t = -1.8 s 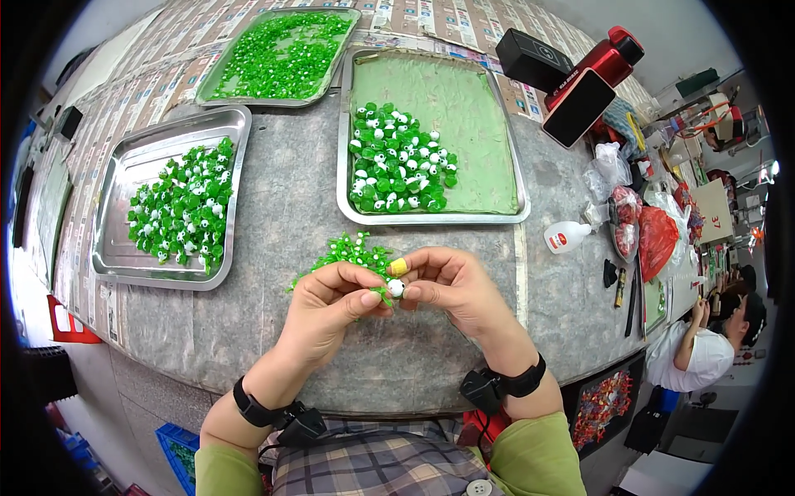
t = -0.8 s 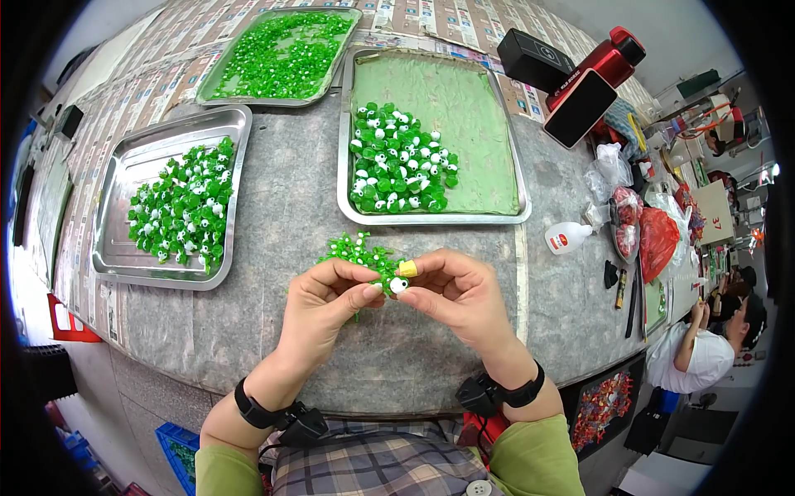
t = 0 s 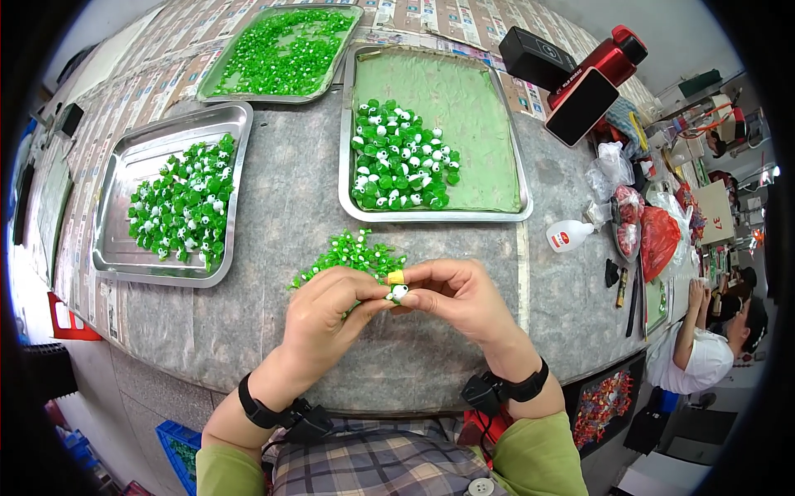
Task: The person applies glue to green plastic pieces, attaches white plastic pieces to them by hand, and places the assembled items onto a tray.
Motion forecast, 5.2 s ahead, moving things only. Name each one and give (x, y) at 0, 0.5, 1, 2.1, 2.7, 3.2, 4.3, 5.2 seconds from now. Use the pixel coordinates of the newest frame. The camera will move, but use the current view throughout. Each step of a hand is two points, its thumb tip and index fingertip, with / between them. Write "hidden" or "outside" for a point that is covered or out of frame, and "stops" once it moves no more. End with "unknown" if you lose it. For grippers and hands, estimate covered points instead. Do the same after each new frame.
white plastic glue bottle: (568, 234) (568, 234) (568, 234) (567, 234) (540, 266) (491, 301) (494, 296) (574, 225)
small green plastic sprig: (390, 296) (254, 229) hidden hidden hidden hidden hidden hidden
white and green plastic panda piece: (399, 293) (254, 223) hidden hidden hidden hidden hidden hidden
left hand: (385, 304)/(381, 293) (256, 244)/(265, 228) (306, 262)/(326, 244) (363, 282)/(366, 268) (364, 283)/(370, 276) (363, 280)/(366, 275) (364, 282)/(364, 269) (358, 277)/(357, 264)
right hand: (409, 296)/(395, 277) (435, 253)/(433, 242) (413, 287)/(419, 274) (572, 236)/(580, 225) (546, 296)/(552, 241) (462, 330)/(511, 278) (476, 318)/(514, 272) (565, 227)/(578, 209)

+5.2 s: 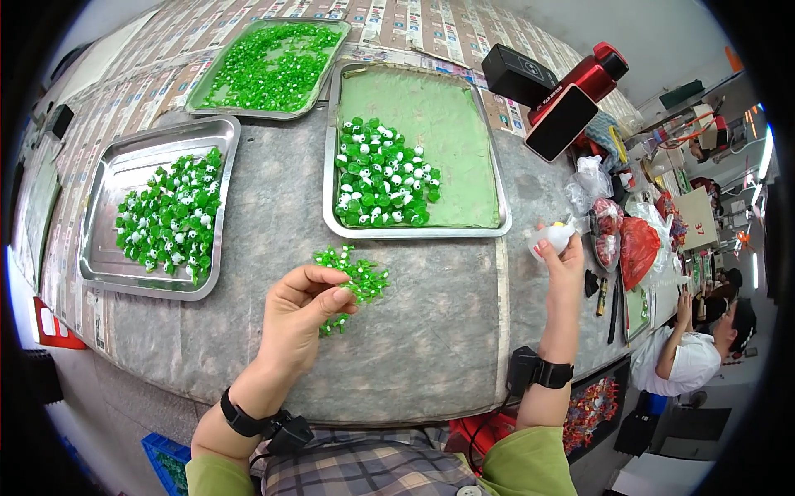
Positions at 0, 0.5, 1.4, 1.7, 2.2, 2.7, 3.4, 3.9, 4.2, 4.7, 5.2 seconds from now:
small green plastic sprig: (350, 286) (350, 284) (363, 292) (366, 294) (372, 306) (369, 299) hidden hidden hidden hidden hidden
small green plastic sprig: hidden hidden hidden hidden hidden hidden hidden hidden hidden (387, 315) (355, 291)
left hand: (343, 291)/(342, 279) (343, 288)/(342, 278) (351, 292)/(351, 282) (352, 295)/(355, 285) (366, 315)/(363, 305) (361, 305)/(355, 296) (214, 238)/(249, 229) (252, 253)/(289, 251) (284, 265)/(318, 271) (383, 329)/(390, 302) (350, 296)/(349, 284)
right hand: (544, 240)/(557, 223) (458, 205)/(461, 195) (390, 302)/(382, 277) (392, 304)/(386, 282) (391, 307)/(381, 286) (392, 296)/(378, 278) (338, 299)/(334, 267) (435, 267)/(438, 257) (417, 278)/(426, 269) (393, 312)/(390, 303) (588, 242)/(595, 235)

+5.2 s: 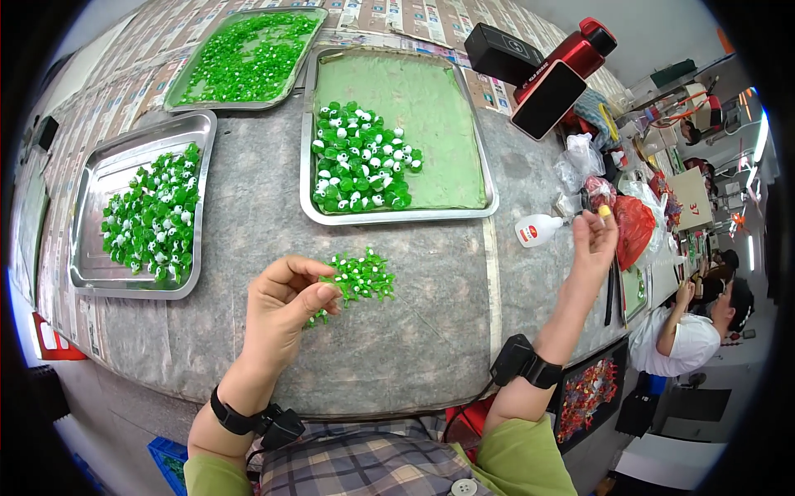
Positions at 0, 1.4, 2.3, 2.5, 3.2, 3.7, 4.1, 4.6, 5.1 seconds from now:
white plastic glue bottle: (538, 229) (446, 300) (451, 297) (447, 297) (534, 227) (529, 230) stops
small green plastic sprig: (332, 281) hidden (333, 281) (333, 281) (329, 277) (327, 274) (324, 279) (349, 298) (338, 283)
white and green plastic panda piece: hidden hidden hidden hidden hidden hidden (411, 202) (362, 294) (360, 285)
right hand: (578, 220)/(586, 213) (414, 331)/(463, 278) (430, 322)/(468, 273) (428, 319)/(467, 271) (530, 230)/(541, 212) (428, 171)/(442, 154) (415, 214)/(424, 184) (372, 304)/(371, 255) (368, 297)/(362, 272)

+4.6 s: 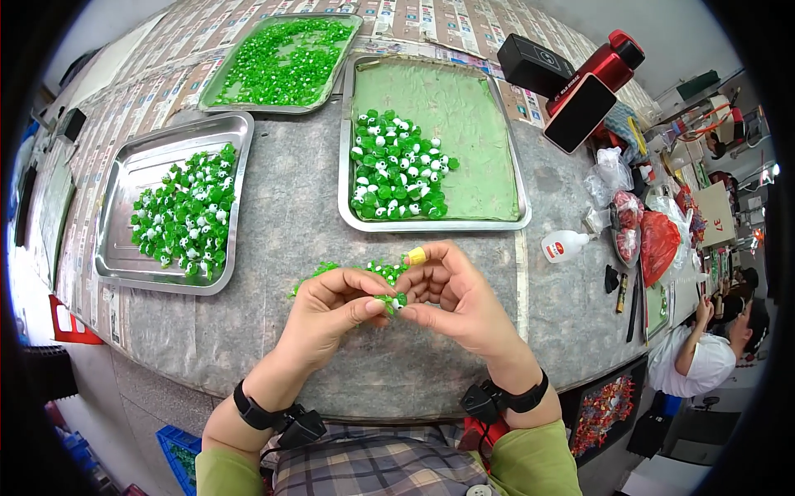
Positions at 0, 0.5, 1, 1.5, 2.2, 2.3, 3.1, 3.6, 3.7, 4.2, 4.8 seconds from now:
white plastic glue bottle: (564, 246) (564, 246) (564, 246) (564, 246) (564, 246) (564, 246) (564, 246) (564, 246) (564, 246) (563, 244) (543, 268)
small green plastic sprig: (385, 304) (375, 288) (381, 295) (387, 302) hidden hidden hidden hidden hidden hidden hidden
small green plastic sprig: hidden hidden hidden hidden hidden hidden hidden (392, 320) (385, 309) (368, 294) (380, 296)
left hand: (379, 304)/(382, 293) (364, 288)/(370, 279) (375, 298)/(374, 288) (384, 309)/(379, 300) (204, 230)/(234, 208) (228, 237)/(264, 219) (326, 269)/(350, 265) (384, 309)/(401, 307) (372, 301)/(384, 303) (358, 284)/(366, 281) (363, 289)/(369, 284)
right hand: (407, 311)/(409, 263) (405, 303)/(400, 278) (404, 305)/(400, 284) (407, 300)/(392, 284) (431, 301)/(437, 291) (425, 307)/(430, 298) (424, 314)/(428, 305) (404, 323)/(409, 302) (443, 296)/(455, 271) (565, 248)/(575, 232) (562, 294)/(558, 240)

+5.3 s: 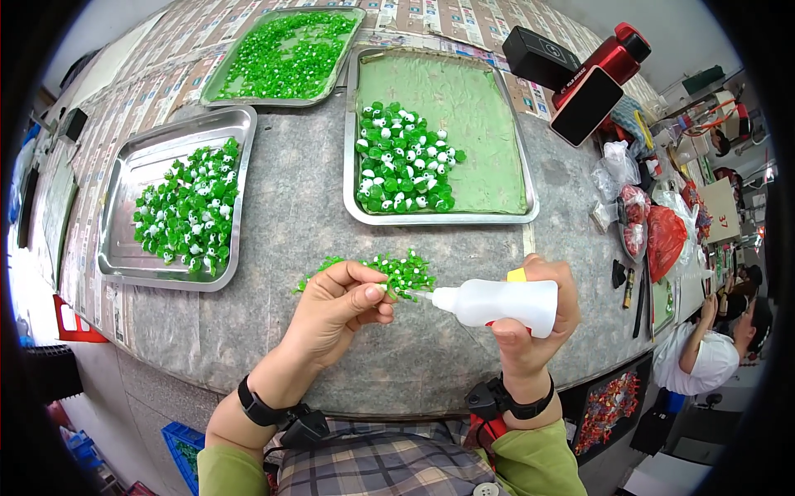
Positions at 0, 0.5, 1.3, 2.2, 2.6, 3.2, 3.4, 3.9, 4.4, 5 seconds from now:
white plastic glue bottle: (499, 305) (492, 302) (505, 301) (580, 230) (580, 244) stops
small green plastic sprig: (388, 290) (389, 290) (385, 283) (378, 278) (376, 278) (377, 280) (388, 285) (392, 287) (396, 292) (400, 301)
white and green plastic panda piece: (461, 156) (461, 156) (461, 156) (461, 156) (461, 156) (466, 196) (435, 280) (416, 290) (410, 292) (412, 297)
left hand: (375, 284)/(377, 279) (376, 283)/(378, 281) (375, 285)/(374, 276) (370, 281)/(371, 271) (366, 282)/(367, 272) (365, 281)/(368, 272) (376, 285)/(379, 276) (380, 287)/(380, 277) (387, 295)/(388, 285) (395, 307)/(390, 298)
right hand: (474, 331)/(522, 281) (466, 326)/(511, 280) (488, 325)/(525, 276) (571, 235)/(582, 216) (571, 200)/(589, 177) (468, 210)/(467, 188) (441, 293)/(434, 268) (426, 300)/(418, 277) (420, 299)/(416, 280) (424, 296)/(406, 282)

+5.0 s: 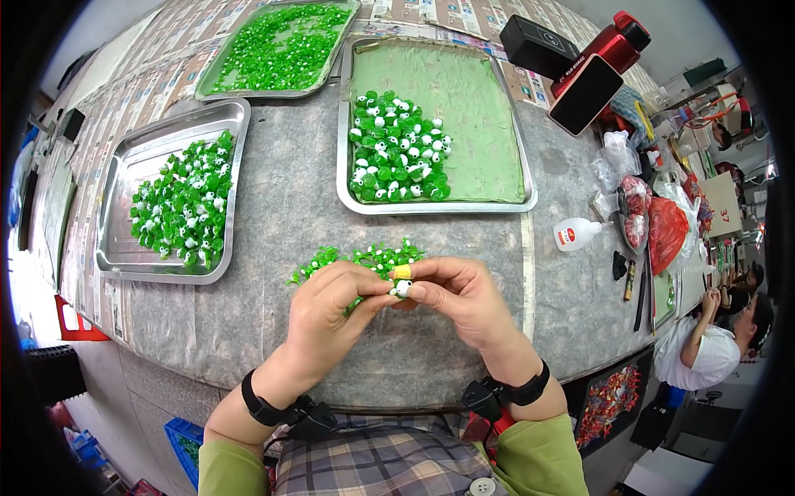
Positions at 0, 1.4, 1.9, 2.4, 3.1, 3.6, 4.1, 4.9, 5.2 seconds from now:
white plastic glue bottle: (576, 233) (576, 233) (576, 233) (572, 237) (490, 293) (504, 288) (507, 291) (570, 218) (577, 224)
small green plastic sprig: hidden (412, 294) (379, 282) (379, 280) (379, 282) (379, 279) (376, 275) (368, 269) (368, 268)
left hand: (387, 298)/(382, 288) (402, 310)/(412, 285) (372, 284)/(374, 269) (368, 275)/(376, 267) (366, 275)/(371, 269) (366, 274)/(368, 272) (364, 273)/(367, 269) (360, 271)/(361, 259) (358, 270)/(360, 257)
right hand: (417, 287)/(398, 273) (415, 300)/(418, 292) (595, 233)/(607, 223) (576, 265)/(577, 220) (462, 322)/(510, 270) (473, 318)/(520, 267) (482, 318)/(523, 267) (577, 237)/(581, 215) (573, 225)/(587, 206)

